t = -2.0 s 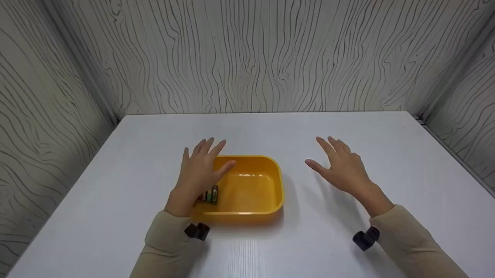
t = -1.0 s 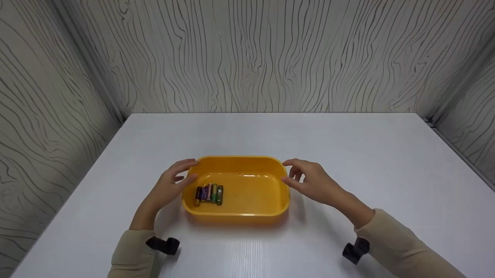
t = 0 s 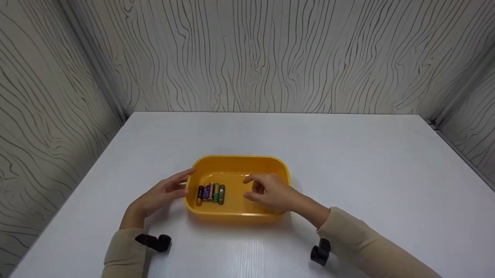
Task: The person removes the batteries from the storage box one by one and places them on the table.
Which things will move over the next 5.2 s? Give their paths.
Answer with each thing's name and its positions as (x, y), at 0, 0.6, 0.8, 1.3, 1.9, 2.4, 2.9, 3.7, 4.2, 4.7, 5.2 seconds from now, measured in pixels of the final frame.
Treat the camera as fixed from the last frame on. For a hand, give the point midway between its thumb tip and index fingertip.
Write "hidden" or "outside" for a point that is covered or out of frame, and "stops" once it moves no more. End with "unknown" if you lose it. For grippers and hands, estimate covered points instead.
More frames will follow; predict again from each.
dark green battery: (221, 195) (221, 195) (221, 195) (221, 195) (228, 193) (229, 187) (229, 185) (248, 175) (269, 172) (290, 173) (306, 174)
right hand: (249, 197) (238, 200) (236, 200) (232, 202) (231, 204) (231, 199) (231, 195) (250, 183) (271, 181) (292, 182) (309, 183)

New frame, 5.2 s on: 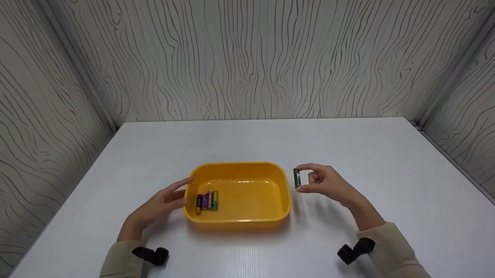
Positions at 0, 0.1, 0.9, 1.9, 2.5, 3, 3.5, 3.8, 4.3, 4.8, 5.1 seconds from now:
dark green battery: (297, 178) (301, 180) (305, 188) (309, 192) stops
right hand: (301, 187) (304, 188) (309, 196) (313, 200) (312, 200) (312, 198) (304, 187) (297, 185) (279, 189) (255, 201) (243, 205)

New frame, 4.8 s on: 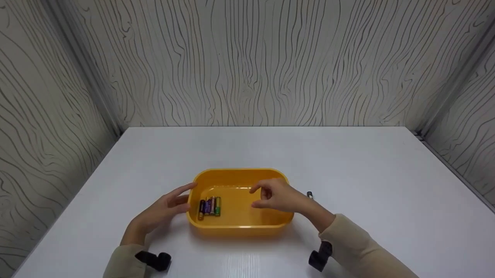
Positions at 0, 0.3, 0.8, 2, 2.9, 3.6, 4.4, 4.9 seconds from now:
yellow and green battery: (218, 206) (218, 206) (218, 206) (218, 205) (219, 200) (223, 196) (240, 190) (257, 187)
right hand: (257, 207) (245, 211) (231, 213) (223, 215) (222, 209) (228, 205) (244, 199) (260, 195)

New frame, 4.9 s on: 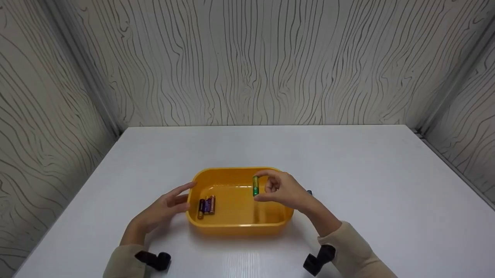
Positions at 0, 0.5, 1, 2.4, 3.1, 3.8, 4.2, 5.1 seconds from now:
yellow and green battery: (256, 186) (271, 182) (285, 182) (310, 187) (316, 195) (317, 199) stops
right hand: (259, 194) (275, 191) (289, 190) (315, 195) (320, 201) (321, 206) (321, 206) (317, 194)

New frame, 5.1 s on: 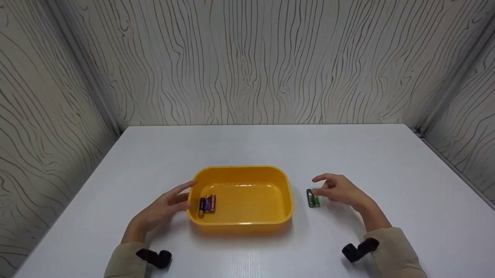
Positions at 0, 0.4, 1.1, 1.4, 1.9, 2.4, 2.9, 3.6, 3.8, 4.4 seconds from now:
yellow plastic storage box: (241, 197) (241, 197) (241, 197) (241, 197) (243, 196) (248, 196) (255, 195) stops
red battery: (213, 203) (213, 203) (213, 203) (213, 203) (213, 203) (213, 203) (213, 203) (213, 203) (213, 203) (227, 200)
right hand: (316, 193) (305, 189) (282, 194) (270, 197) (252, 206) (242, 211) (238, 213) (233, 208) stops

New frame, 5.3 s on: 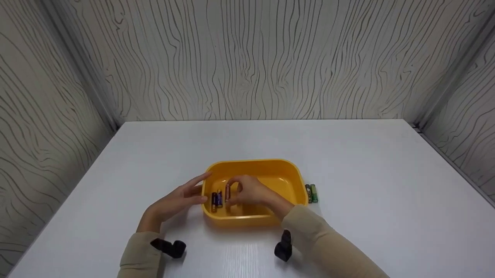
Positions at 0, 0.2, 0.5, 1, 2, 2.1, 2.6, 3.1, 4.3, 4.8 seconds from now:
red battery: (228, 193) (226, 194) (226, 190) (234, 186) (257, 184) (260, 183) (276, 180) (293, 177) (313, 182) (319, 188)
right hand: (232, 203) (231, 203) (232, 198) (242, 193) (263, 192) (266, 191) (282, 188) (296, 185) (317, 189) (323, 195)

